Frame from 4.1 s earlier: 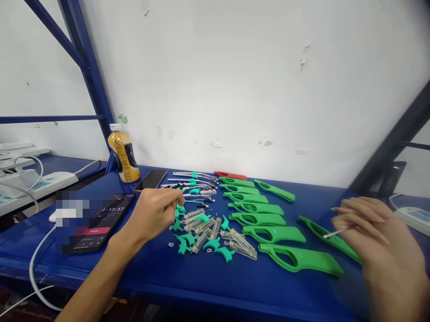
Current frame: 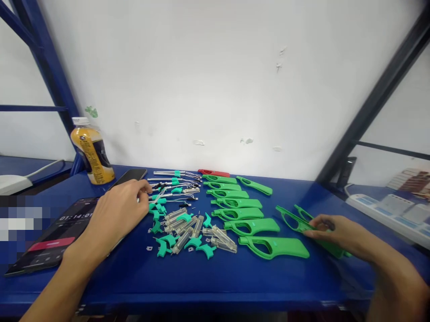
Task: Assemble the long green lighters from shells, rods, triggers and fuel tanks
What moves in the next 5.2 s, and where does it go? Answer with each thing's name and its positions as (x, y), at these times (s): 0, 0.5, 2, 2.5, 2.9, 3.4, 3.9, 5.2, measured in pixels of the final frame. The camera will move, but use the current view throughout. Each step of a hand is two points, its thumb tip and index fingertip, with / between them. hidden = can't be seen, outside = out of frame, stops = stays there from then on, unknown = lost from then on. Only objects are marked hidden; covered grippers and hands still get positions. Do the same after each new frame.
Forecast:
dark-handled screwdriver: hidden (321, 226) (314, 291) (298, 292) (285, 292) (269, 292) (270, 293) (267, 291)
green lighter shell half: (306, 231) (308, 229) (270, 289) (234, 280) (230, 280) stops
metal rod with teal collar and wires: hidden (140, 201) (153, 201) (173, 266) (183, 270) (180, 271) (179, 274) (180, 280)
left hand: (141, 192)/(148, 195) (142, 199)/(144, 204) (137, 213)/(141, 203) (148, 273)/(165, 260) (161, 277)/(177, 262) (163, 280)/(183, 261) (169, 277)/(183, 267) (147, 289)/(184, 275)
right hand: (303, 230)/(311, 230) (302, 228)/(308, 230) (270, 306)/(268, 286) (230, 287)/(227, 270) (240, 291)/(231, 266) (233, 278)/(226, 267) (237, 281)/(231, 276) (233, 283)/(235, 285)

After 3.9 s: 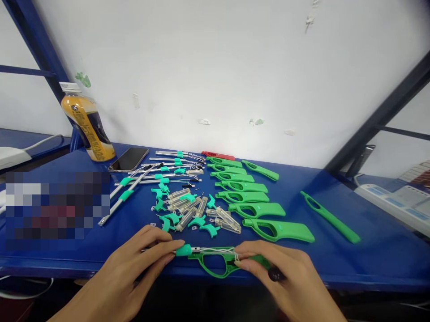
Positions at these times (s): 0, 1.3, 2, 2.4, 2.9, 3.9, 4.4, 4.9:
metal rod with teal collar and wires: (183, 250) (183, 256) (185, 246) (184, 247) (182, 246) (176, 248) stops
left hand: (172, 253)/(186, 244) (151, 262)/(188, 252) (155, 251)/(188, 240) (180, 253)/(193, 239) (186, 248)/(199, 250) (171, 251)/(205, 245) (175, 251)/(205, 242) (168, 252)/(202, 246)
right hand: (241, 260)/(235, 255) (237, 261)/(239, 263) stops

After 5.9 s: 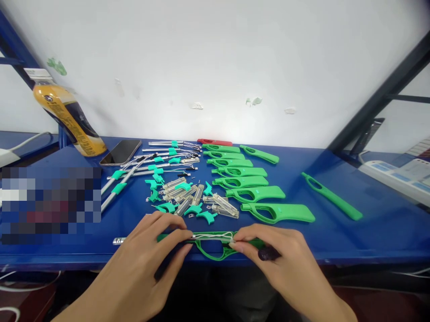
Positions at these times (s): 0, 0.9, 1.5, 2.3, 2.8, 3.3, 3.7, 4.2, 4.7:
metal rod with teal collar and wires: (166, 238) (161, 235) (147, 238) (172, 239) (173, 238) (194, 235) (193, 233) (189, 233) (146, 236)
teal plastic trigger: (207, 216) (207, 216) (207, 216) (207, 216) (207, 216) (207, 216) (207, 218) (211, 242) (218, 242)
left hand: (182, 241)/(197, 236) (211, 229)/(216, 241) (211, 231)/(220, 238) (197, 226)/(210, 224) (183, 233)/(197, 240) (191, 223)/(202, 224) (198, 210)/(198, 216) (195, 228)/(197, 237) (202, 232)/(207, 244)

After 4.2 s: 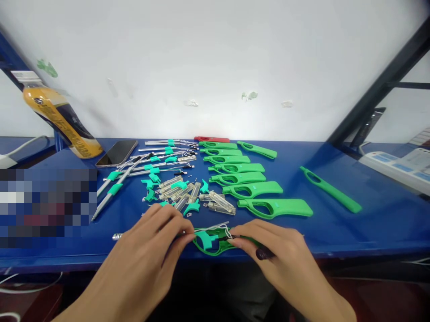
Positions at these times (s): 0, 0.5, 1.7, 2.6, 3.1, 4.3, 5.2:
metal rod with teal collar and wires: (185, 232) (140, 236) (145, 234) (159, 231) stops
teal plastic trigger: (206, 240) (215, 239) stops
left hand: (189, 226)/(192, 236) (197, 230)/(203, 242) (200, 228)/(207, 233) (212, 241)/(217, 236) stops

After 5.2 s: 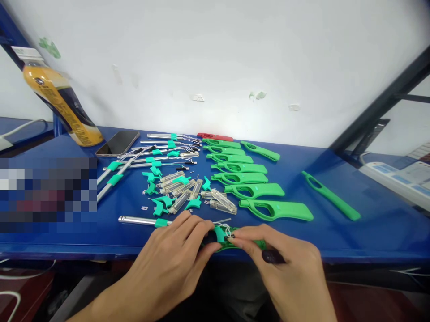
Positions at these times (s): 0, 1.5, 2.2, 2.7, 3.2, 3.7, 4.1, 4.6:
dark-handled screwdriver: (272, 256) (272, 267) (260, 273) (262, 267) (259, 265) stops
right hand: (241, 236)/(236, 243) (238, 250)/(234, 252) (238, 244)/(232, 244) (238, 241)/(234, 244) (231, 245)/(235, 249) (236, 238)/(233, 245) (235, 240)/(232, 241) (237, 243)/(229, 238)

